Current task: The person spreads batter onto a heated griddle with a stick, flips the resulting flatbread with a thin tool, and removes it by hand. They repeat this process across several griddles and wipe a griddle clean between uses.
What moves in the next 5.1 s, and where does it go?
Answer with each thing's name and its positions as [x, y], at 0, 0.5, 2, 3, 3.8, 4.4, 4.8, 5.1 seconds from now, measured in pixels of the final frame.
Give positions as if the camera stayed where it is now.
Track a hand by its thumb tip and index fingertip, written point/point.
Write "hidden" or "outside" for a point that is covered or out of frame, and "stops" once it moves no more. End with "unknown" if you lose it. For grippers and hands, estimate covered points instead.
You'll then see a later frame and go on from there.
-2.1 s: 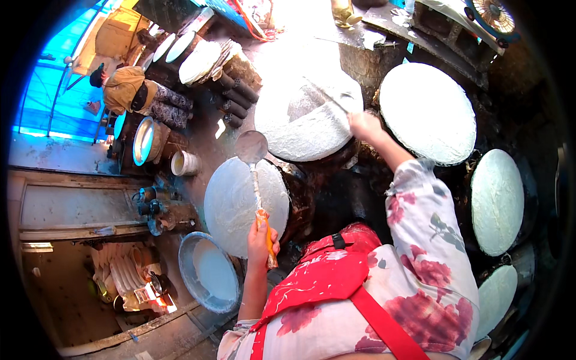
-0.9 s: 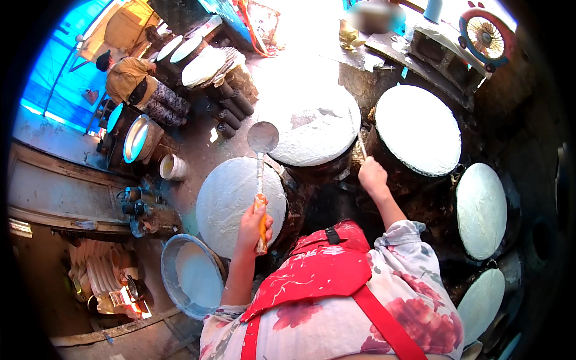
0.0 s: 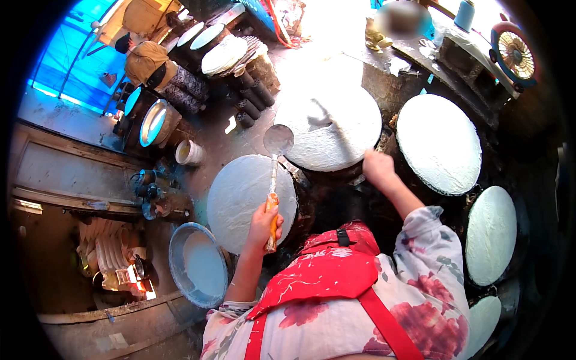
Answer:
metal ladle with orange handle: [274, 180] [274, 181] [248, 156] [223, 205] [322, 277] [202, 294] [214, 252] [234, 216]
long flat batter-coated stick: [340, 133] [390, 152] [343, 137] [341, 183] [375, 260] [314, 274] [289, 230] [283, 216]
left hand: [276, 206]/[278, 205] [278, 206]/[280, 205] [240, 185]/[253, 176] [217, 228]/[229, 221] [302, 290]/[312, 292] [212, 310]/[215, 302] [226, 273]/[227, 264] [244, 242]/[241, 230]
right hand: [369, 159]/[370, 159] [399, 182]/[401, 182] [347, 159]/[348, 161] [351, 220]/[355, 220] [370, 299]/[369, 301] [350, 306]/[359, 304] [311, 268]/[318, 270] [297, 247]/[302, 252]

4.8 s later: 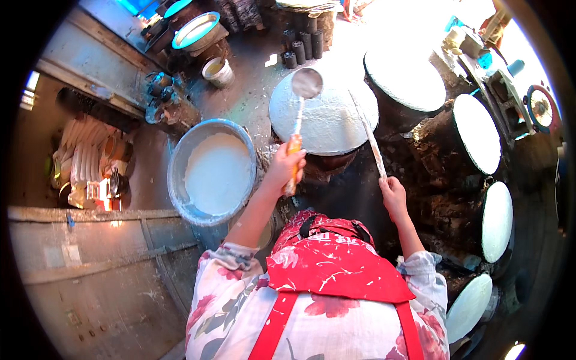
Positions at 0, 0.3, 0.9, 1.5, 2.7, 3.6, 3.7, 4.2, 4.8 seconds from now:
metal ladle with orange handle: [298, 124] [319, 105] [308, 115] [298, 142] [245, 168] [273, 141] [280, 138] [348, 136] [346, 149]
long flat batter-coated stick: [370, 137] [369, 121] [350, 114] [334, 117] [340, 120] [350, 118] [339, 125] [397, 142] [373, 158]
left hand: [304, 152]/[302, 145] [321, 133]/[317, 122] [317, 146]/[309, 136] [301, 173]/[310, 162] [252, 188]/[257, 182] [272, 167]/[281, 162] [278, 162]/[287, 157] [345, 162]/[346, 158] [346, 182]/[342, 172]
right hand: [381, 180]/[383, 187] [373, 155]/[374, 163] [368, 137]/[374, 143] [370, 158]/[370, 164] [366, 155]/[371, 161] [360, 147]/[358, 157] [358, 158]/[358, 166] [396, 182]/[393, 190] [375, 198]/[375, 206]

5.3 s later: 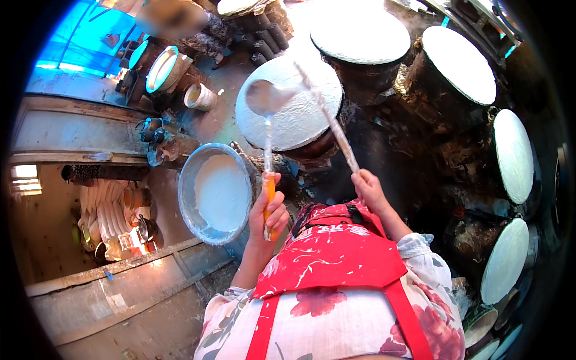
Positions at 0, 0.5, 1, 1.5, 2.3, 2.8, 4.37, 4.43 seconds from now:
metal ladle with orange handle: [268, 153] [241, 150] [225, 175] [219, 189] [216, 184] [345, 136] [477, 263] [477, 262]
long flat batter-coated stick: [331, 121] [349, 119] [309, 150] [312, 118] [298, 115] [406, 155] [457, 273] [457, 271]
left hand: [263, 189]/[278, 178] [246, 181]/[254, 169] [228, 200]/[237, 190] [223, 210]/[231, 201] [217, 204]/[226, 197] [313, 154]/[335, 157] [459, 269]/[461, 263] [459, 268]/[460, 263]
right hand: [354, 174]/[357, 185] [369, 159]/[376, 165] [347, 184]/[351, 187] [343, 153]/[349, 161] [320, 142]/[327, 153] [397, 200]/[392, 206] [430, 274]/[421, 275] [430, 273]/[421, 273]

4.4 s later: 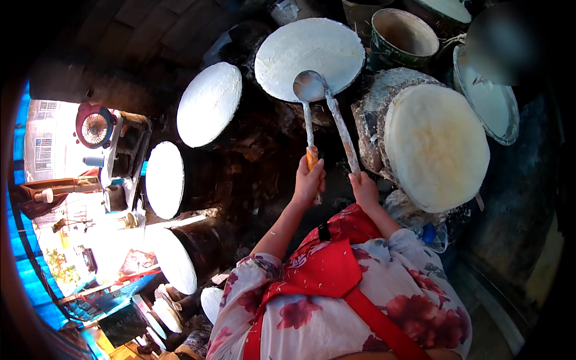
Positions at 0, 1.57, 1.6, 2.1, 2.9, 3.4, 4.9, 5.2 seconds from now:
metal ladle with orange handle: [309, 130] [248, 154] [249, 154] [230, 206] [228, 237] [222, 253] outside outside
long flat batter-coated stick: [343, 130] [313, 95] [324, 93] [324, 102] [308, 110] [332, 76] [255, 288] [264, 312]
left hand: [321, 160]/[318, 155] [243, 181]/[255, 167] [244, 180]/[256, 167] [230, 229]/[238, 219] [229, 253]/[235, 246] [231, 263]/[235, 256] outside outside
right hand: [350, 174]/[357, 180] [330, 151]/[328, 160] [337, 145]/[335, 154] [335, 147]/[337, 154] [328, 138]/[332, 146] [334, 112]/[344, 124] [263, 265]/[265, 255] [267, 292]/[266, 279]

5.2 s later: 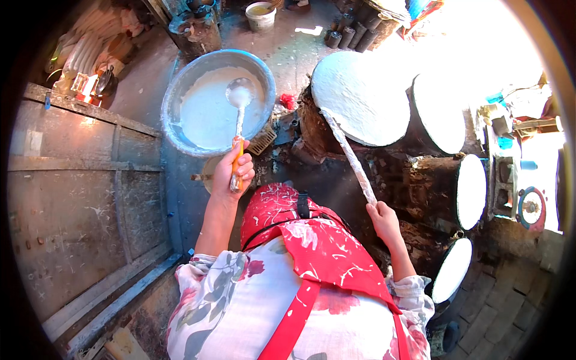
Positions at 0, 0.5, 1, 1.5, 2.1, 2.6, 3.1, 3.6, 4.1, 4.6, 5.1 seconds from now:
metal ladle with orange handle: [239, 128] [242, 122] [279, 106] [278, 95] [285, 79] [310, 75] [333, 74] [298, 92] [285, 96] [266, 100] [246, 103]
long flat batter-coated stick: [350, 157] [382, 193] [366, 194] [387, 182] [406, 157] [412, 145] [416, 118] [411, 100] [404, 99] [420, 69] [427, 71]
thin round white flatbread: [360, 98] [360, 98] [360, 98] [360, 98] [360, 98] [360, 98] [360, 98] [360, 98] [360, 97] [366, 88] [361, 74]
left hand: [236, 145]/[246, 144] [231, 141]/[244, 139] [253, 120]/[266, 121] [254, 111]/[265, 112] [259, 99]/[272, 100] [275, 93]/[287, 93] [291, 94]/[305, 93] [264, 118]/[279, 113] [255, 124]/[269, 118] [242, 129]/[256, 123] [232, 133]/[244, 126]
right hand: [371, 207]/[377, 216] [374, 243]/[372, 253] [359, 243]/[358, 252] [372, 219]/[367, 229] [399, 195]/[394, 205] [410, 184]/[408, 195] [416, 142]/[414, 152] [402, 121]/[400, 126] [400, 118]/[397, 121] [409, 93]/[406, 95] [414, 84]/[412, 86]

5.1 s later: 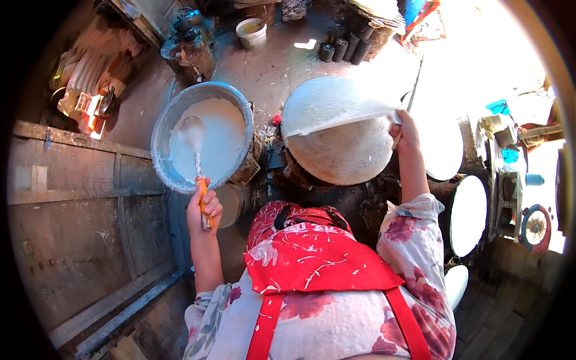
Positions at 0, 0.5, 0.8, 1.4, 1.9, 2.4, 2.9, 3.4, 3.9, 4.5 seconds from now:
metal ladle with orange handle: [198, 167] [215, 167] [225, 162] [221, 167] [217, 174] [228, 172] stops
long flat batter-coated stick: [413, 93] [405, 143] [402, 131] [396, 143] [403, 140] [411, 145] [397, 171] [408, 146] [409, 136] [411, 93]
thin round white flatbread: [335, 105] [339, 130] [338, 128] [339, 130] [339, 125] [350, 119] [350, 105] [341, 105] [341, 105] [350, 113]
left hand: [198, 186]/[208, 179] [215, 186]/[226, 181] [219, 182]/[231, 177] [217, 175]/[225, 174] [225, 174]/[215, 172] [352, 150]/[352, 150] [349, 129]/[348, 128] [349, 135]/[350, 134] [346, 134]/[349, 131] [343, 147]/[352, 142]
right hand: [398, 111]/[395, 113] [394, 148]/[393, 156] [389, 145]/[388, 154] [382, 160]/[381, 167] [388, 153]/[385, 156] [399, 162]/[391, 170] [404, 216]/[404, 221] [423, 174]/[426, 182] [424, 163]/[428, 170] [405, 102]/[401, 118]

